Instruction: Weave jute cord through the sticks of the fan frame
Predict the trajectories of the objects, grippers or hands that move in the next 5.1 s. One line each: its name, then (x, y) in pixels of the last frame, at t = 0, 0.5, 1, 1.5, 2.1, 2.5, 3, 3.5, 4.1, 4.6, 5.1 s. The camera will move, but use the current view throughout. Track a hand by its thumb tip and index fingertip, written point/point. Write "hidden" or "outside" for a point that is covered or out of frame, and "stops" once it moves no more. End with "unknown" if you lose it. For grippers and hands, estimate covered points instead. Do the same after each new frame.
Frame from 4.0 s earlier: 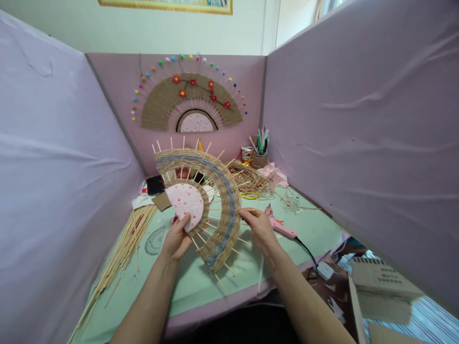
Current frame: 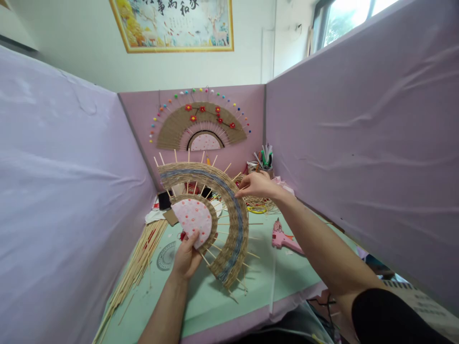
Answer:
woven jute fan frame with blue stripe and red tassel: (207, 212) (212, 218) (224, 228) (226, 233) (233, 239) (234, 238) (235, 244) (239, 246) (227, 238) (190, 210) (204, 209)
left hand: (200, 230)/(199, 219) (201, 231)/(200, 220) (209, 236)/(210, 230) (209, 237)/(210, 231) (215, 241)/(216, 236) (217, 241)/(218, 235) (218, 242)/(220, 236) (221, 246)/(223, 239) (209, 235)/(212, 230) (192, 225)/(194, 216) (221, 229)/(220, 224)
right hand: (234, 197)/(241, 193) (240, 199)/(245, 201) (247, 196)/(248, 194) (252, 191)/(250, 190) (257, 203)/(259, 202) (262, 190)/(259, 188) (262, 192)/(263, 192) (255, 192)/(264, 192) (267, 162)/(269, 169) (255, 228)/(255, 232) (224, 239)/(226, 227)

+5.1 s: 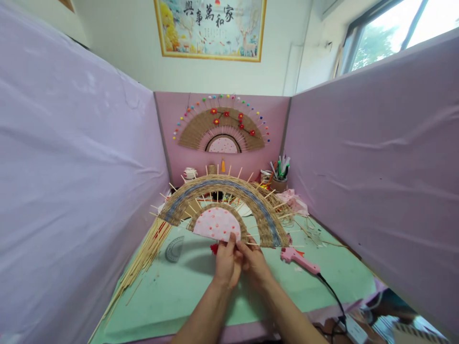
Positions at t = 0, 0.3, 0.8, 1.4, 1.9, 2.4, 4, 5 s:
woven jute fan frame with blue stripe and red tassel: (221, 208) (233, 214) (221, 227) (219, 236) (215, 244) stops
pink hot glue gun: (298, 258) (298, 258) (298, 258) (298, 258) (298, 258) (299, 258) (324, 240) hidden
left hand: (235, 231)/(233, 226) (258, 263)/(259, 264) (213, 255)/(213, 243) (212, 253)/(215, 251) (207, 265)/(214, 268) (228, 323)/(238, 319) (247, 313)/(257, 311) unknown
right hand: (238, 241)/(239, 230) (252, 235)/(250, 237) (245, 244)/(242, 238) (223, 310)/(219, 298) (233, 338)/(227, 320) (299, 266)/(299, 256) (330, 234)/(332, 229) (245, 186)/(248, 187)

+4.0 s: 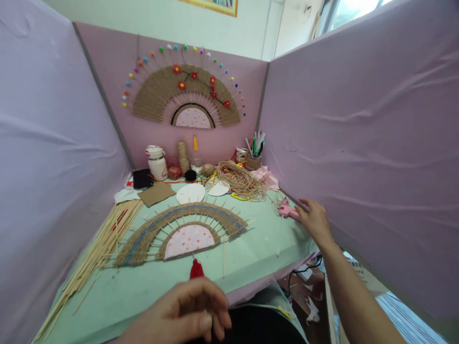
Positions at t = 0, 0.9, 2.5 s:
pink hot glue gun: (290, 211) hidden (262, 188)
small ball of jute twine: (208, 170) (208, 170) (215, 156)
right hand: (295, 205)/(297, 201) (219, 166)/(222, 167) (216, 165)/(211, 151)

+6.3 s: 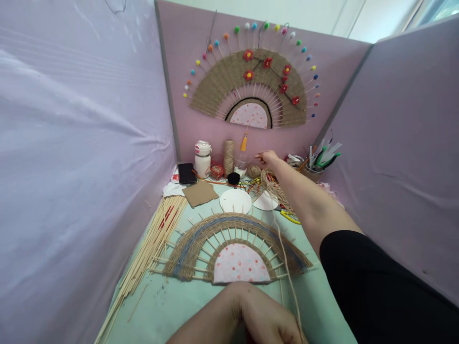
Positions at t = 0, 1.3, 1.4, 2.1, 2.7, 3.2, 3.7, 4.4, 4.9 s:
length of jute cord: (282, 244) (308, 201) (311, 204) (322, 233) outside outside outside (350, 305) (322, 262)
left hand: outside outside outside outside outside outside outside (280, 288)/(282, 287) (221, 312)/(216, 286)
right hand: (258, 150)/(256, 152) (311, 57)/(317, 43) (318, 44)/(326, 27) unknown

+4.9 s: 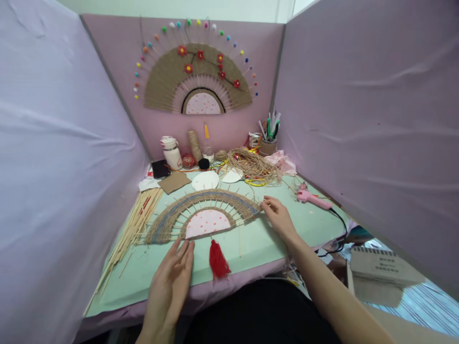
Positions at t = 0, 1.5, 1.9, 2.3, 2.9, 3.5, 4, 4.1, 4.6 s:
woven jute fan frame with blue stripe and red tassel: (205, 212) (184, 179) (192, 172) (200, 174) stops
length of jute cord: (264, 205) (267, 221) (270, 210) (264, 207) (273, 219) (275, 222) (267, 213) (266, 212) (263, 214)
left hand: (183, 251)/(181, 238) (177, 194)/(177, 189) (172, 178)/(178, 172) (180, 183)/(186, 176) stops
right hand: (263, 203)/(261, 207) (272, 201)/(269, 204) (276, 201)/(271, 204) (268, 209)/(262, 210) (276, 207)/(272, 210) (285, 198)/(280, 200) (272, 211)/(269, 215) (271, 213)/(267, 217) (262, 221)/(259, 223)

